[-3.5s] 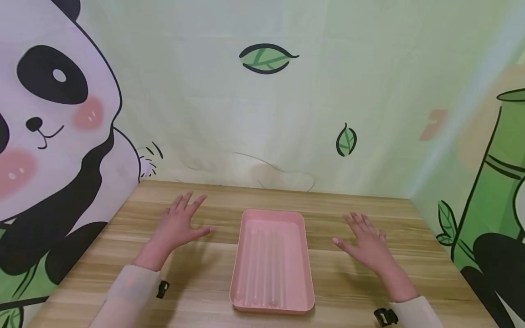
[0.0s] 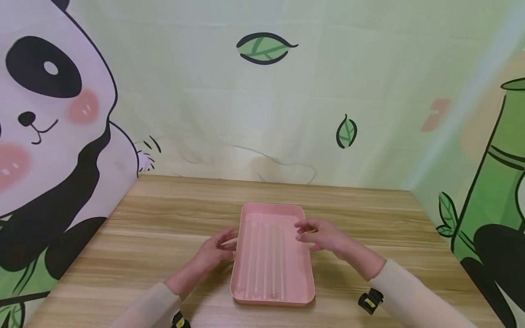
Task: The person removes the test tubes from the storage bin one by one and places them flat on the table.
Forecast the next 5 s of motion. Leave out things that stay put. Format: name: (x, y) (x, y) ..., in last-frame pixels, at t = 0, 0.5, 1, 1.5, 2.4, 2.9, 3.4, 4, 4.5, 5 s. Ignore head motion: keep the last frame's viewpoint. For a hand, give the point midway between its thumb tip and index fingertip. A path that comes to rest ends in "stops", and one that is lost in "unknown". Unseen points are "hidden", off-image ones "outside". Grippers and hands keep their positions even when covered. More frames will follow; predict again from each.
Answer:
right hand: (290, 226) (290, 227) (287, 230) (282, 233) (278, 238) stops

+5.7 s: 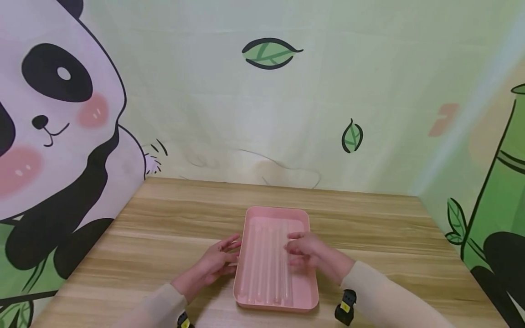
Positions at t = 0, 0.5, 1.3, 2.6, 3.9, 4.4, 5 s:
clear glass test tube: (287, 261) (290, 256) (305, 251) (327, 250) (327, 259) stops
right hand: (281, 237) (282, 231) (298, 222) (318, 225) (317, 235) stops

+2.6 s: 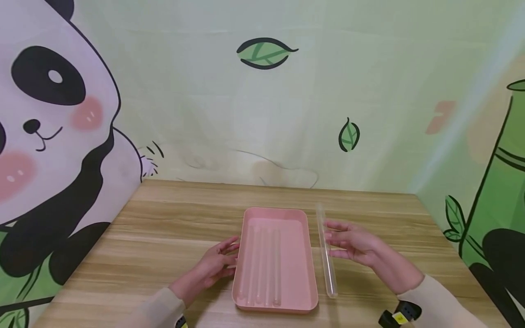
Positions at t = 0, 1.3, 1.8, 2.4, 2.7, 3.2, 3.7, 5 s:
clear glass test tube: (326, 251) (326, 259) (325, 260) (323, 262) (322, 261) stops
right hand: (316, 225) (315, 235) (316, 238) (315, 239) stops

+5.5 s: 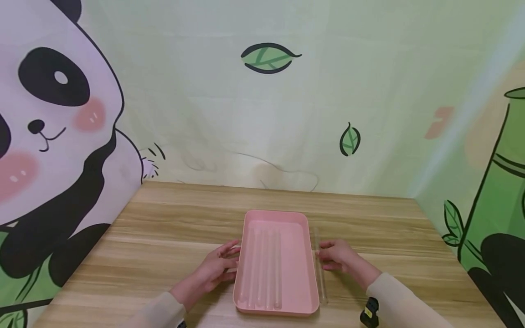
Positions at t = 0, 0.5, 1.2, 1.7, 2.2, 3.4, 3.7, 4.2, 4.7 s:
right hand: (312, 244) (317, 243) (323, 238) (320, 234) (314, 231) (290, 238) (286, 238) (278, 239) (274, 242)

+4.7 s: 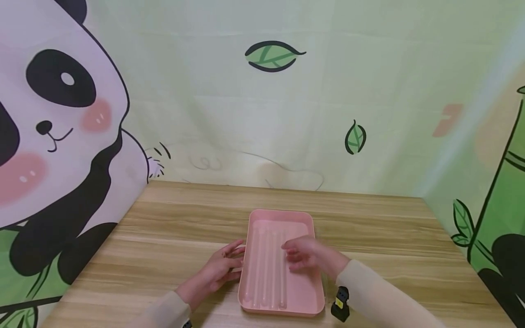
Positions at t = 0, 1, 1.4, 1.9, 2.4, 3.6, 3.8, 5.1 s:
clear glass test tube: (282, 269) (282, 269) (282, 268) (282, 268) (281, 267) (280, 257) (283, 255) (313, 254)
right hand: (278, 241) (279, 244) (279, 244) (279, 243) (278, 241) (277, 231) (279, 228) (301, 227)

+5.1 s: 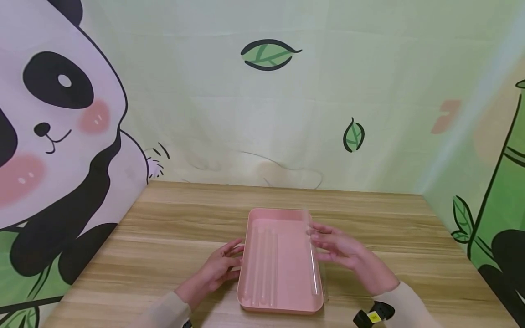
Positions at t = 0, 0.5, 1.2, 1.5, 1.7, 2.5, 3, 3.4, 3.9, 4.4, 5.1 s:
clear glass test tube: (312, 252) (328, 251) (341, 253) (342, 255) (344, 256) (338, 262) (334, 263) (333, 264) stops
right hand: (300, 225) (319, 224) (331, 227) (332, 229) (332, 230) (327, 237) (326, 240) (325, 239) stops

